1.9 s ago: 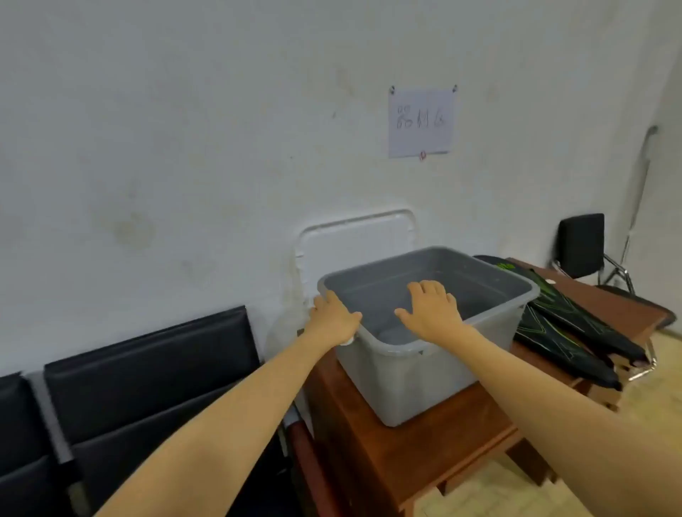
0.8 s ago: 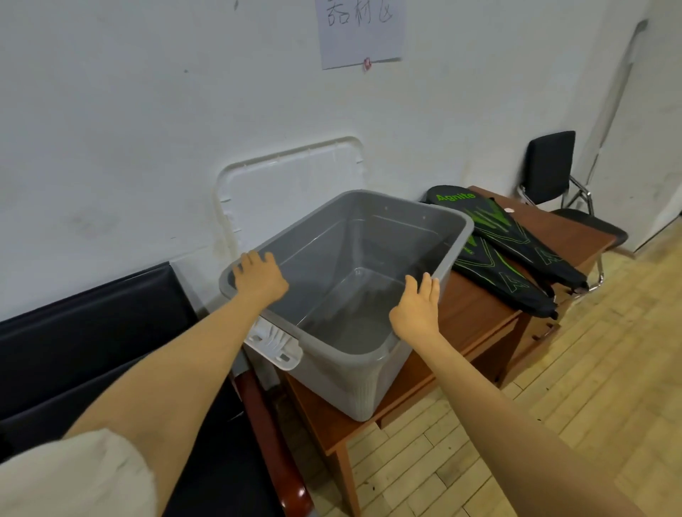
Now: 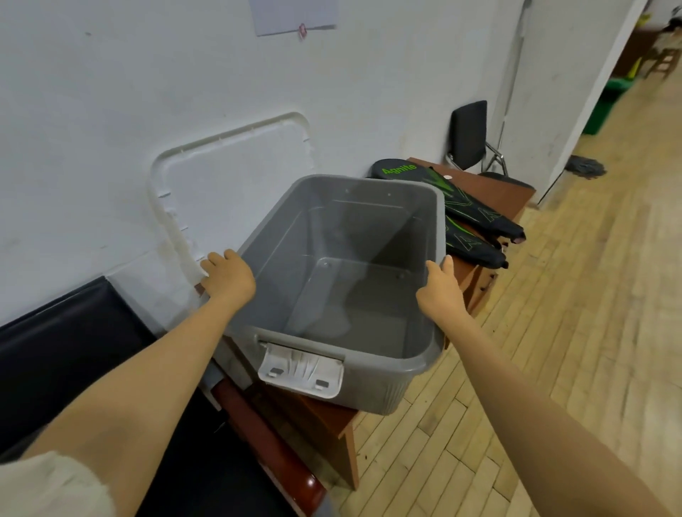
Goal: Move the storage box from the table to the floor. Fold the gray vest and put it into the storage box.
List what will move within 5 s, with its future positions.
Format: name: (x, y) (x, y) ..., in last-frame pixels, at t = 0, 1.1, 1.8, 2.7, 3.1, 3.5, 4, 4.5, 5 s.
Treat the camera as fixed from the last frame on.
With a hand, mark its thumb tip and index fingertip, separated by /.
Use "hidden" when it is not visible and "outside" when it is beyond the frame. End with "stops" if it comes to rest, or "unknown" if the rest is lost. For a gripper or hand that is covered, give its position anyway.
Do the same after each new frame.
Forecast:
gray plastic storage box: (343, 286) outside outside outside outside outside outside stops
left hand: (236, 279)/(225, 263) outside/(451, 476) outside outside outside outside outside outside outside
right hand: (429, 290)/(432, 258) outside outside outside outside outside outside outside outside

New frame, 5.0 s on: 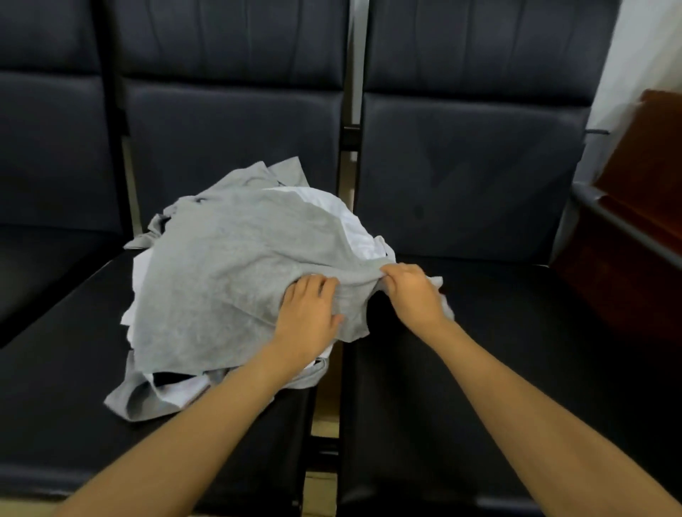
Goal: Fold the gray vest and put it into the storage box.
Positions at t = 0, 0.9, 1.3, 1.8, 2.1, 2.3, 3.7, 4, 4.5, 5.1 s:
gray vest: (245, 277) (462, 437) (436, 387) (488, 451) (476, 440) (471, 439) (448, 431) (445, 443) (446, 434) (464, 427)
left hand: (336, 330)/(332, 296) (452, 293)/(440, 295) (435, 356)/(423, 331) (457, 468)/(445, 478) (450, 425)/(440, 397) (415, 399)/(388, 354) (387, 410)/(388, 358) (421, 420)/(408, 389) (442, 412)/(431, 363) (423, 339)/(411, 326)
right hand: (392, 278)/(385, 281) (590, 273)/(584, 302) (457, 347)/(447, 339) (520, 437)/(501, 426) (480, 425)/(470, 391) (476, 417)/(468, 386) (479, 389)/(485, 383) (488, 381)/(486, 358) (508, 306)/(508, 299) (545, 368)/(549, 353)

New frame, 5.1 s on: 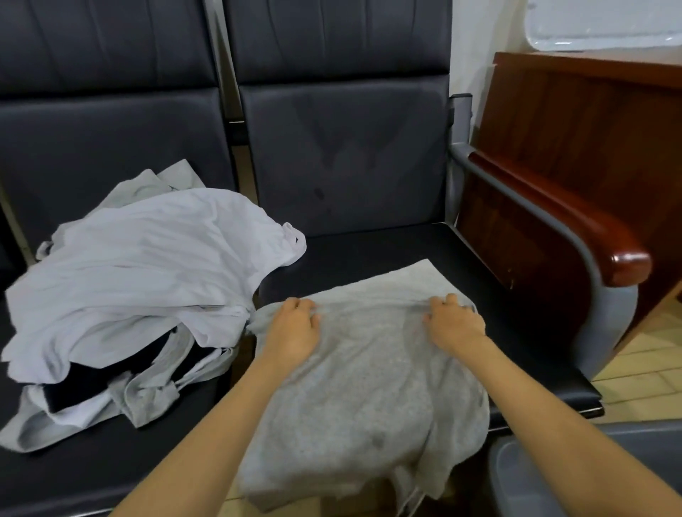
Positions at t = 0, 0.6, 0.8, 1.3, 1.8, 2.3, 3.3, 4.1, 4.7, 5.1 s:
gray vest: (368, 378) (366, 337) (369, 334) (370, 345) (370, 342) (382, 351) (374, 299) (376, 299) (410, 452) (383, 330)
left hand: (317, 310)/(310, 301) (340, 281)/(335, 257) (350, 272)/(343, 264) (339, 313)/(344, 273) (371, 357)/(355, 325) (364, 353)/(350, 321) (356, 285)/(353, 279) (327, 347)/(324, 358) (271, 288)/(265, 292) (309, 204)/(321, 201)
right hand: (428, 311)/(435, 298) (398, 264)/(426, 255) (388, 252)/(415, 242) (405, 322)/(407, 312) (398, 343)/(402, 345) (490, 339)/(487, 326) (386, 261)/(386, 260) (471, 339)/(467, 336) (563, 285)/(565, 298) (451, 223)/(438, 221)

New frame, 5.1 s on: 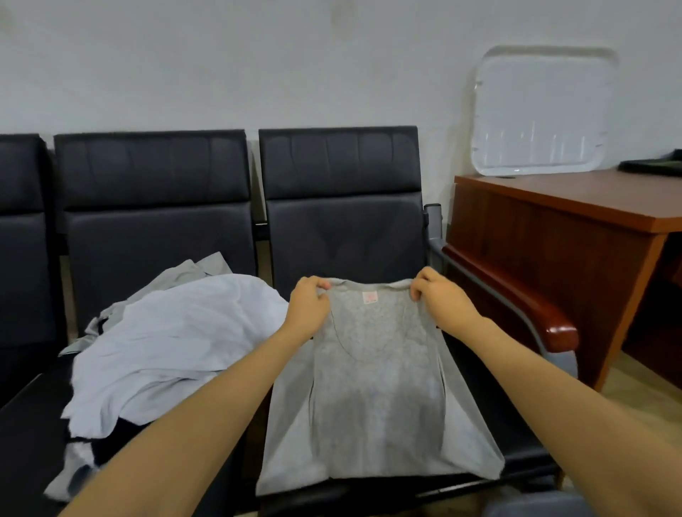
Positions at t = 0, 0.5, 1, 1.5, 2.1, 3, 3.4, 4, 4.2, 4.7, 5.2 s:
gray vest: (378, 389) (365, 414) (364, 398) (366, 395) (370, 396) (383, 401) (385, 398) (397, 396) (369, 399) (360, 405) (352, 402)
left hand: (321, 289)/(329, 286) (329, 336)/(331, 332) (298, 414)/(295, 389) (276, 438)/(264, 419) (313, 446)/(311, 454) (287, 444)/(272, 450) (312, 412)/(307, 409) (364, 440)/(350, 409) (320, 432)/(317, 411) (435, 462)/(428, 446) (432, 420)/(427, 428)
right hand: (426, 303)/(416, 301) (394, 337)/(385, 328) (413, 393)/(409, 378) (467, 408)/(467, 411) (419, 427)/(419, 419) (260, 380)/(267, 366) (306, 338)/(302, 327) (330, 374)/(327, 360) (308, 376)/(306, 360) (408, 364)/(411, 350) (411, 356)/(412, 343)

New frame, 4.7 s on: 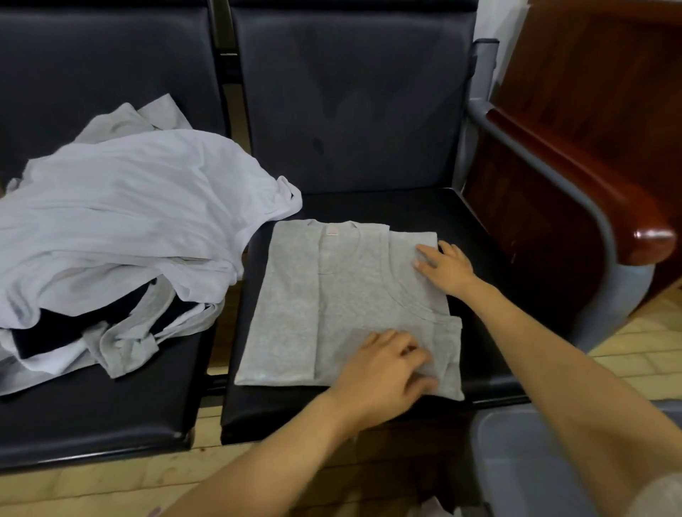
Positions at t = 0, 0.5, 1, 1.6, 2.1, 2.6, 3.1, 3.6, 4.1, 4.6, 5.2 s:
gray vest: (352, 304) (346, 303) (303, 305) (289, 342) (280, 373) (321, 336) (315, 336) (312, 326) (302, 344) (485, 480) outside
left hand: (438, 382)/(429, 358) (443, 337)/(434, 344) (328, 350)/(333, 348) (292, 384)/(293, 368) (259, 366)/(266, 369) (278, 265)/(261, 250) (282, 294)/(266, 278) (287, 283)/(276, 259) (277, 315)/(247, 296) (421, 355)/(403, 322) (644, 493)/(661, 497)
right hand: (415, 261)/(420, 245) (420, 252)/(423, 236) (320, 248)/(319, 251) (386, 374)/(375, 354) (385, 369)/(371, 361) (376, 269)/(377, 246) (378, 275)/(380, 275) (374, 271)/(377, 254) (369, 311)/(371, 288) (527, 369)/(519, 341) outside

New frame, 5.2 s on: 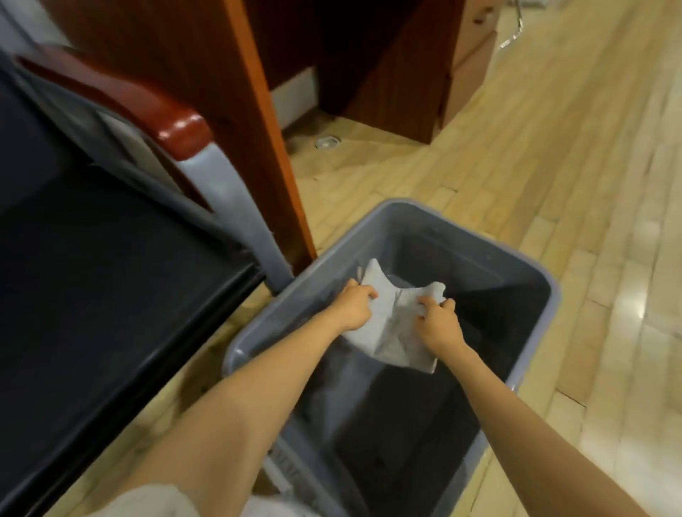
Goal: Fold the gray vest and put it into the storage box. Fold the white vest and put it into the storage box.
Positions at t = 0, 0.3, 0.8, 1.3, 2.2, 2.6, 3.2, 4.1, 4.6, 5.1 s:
gray vest: (396, 320) (413, 311) (402, 313) (404, 388) hidden hidden hidden hidden hidden hidden
white vest: outside outside outside outside outside outside outside outside (27, 396) (5, 408)
left hand: (359, 303)/(375, 293) (380, 294)/(391, 293) (378, 332)/(382, 319) (142, 400)/(140, 366) outside unknown
right hand: (417, 310)/(422, 294) (431, 307)/(445, 296) (428, 326)/(430, 308) (207, 349)/(199, 322) outside outside outside outside (25, 362)/outside outside

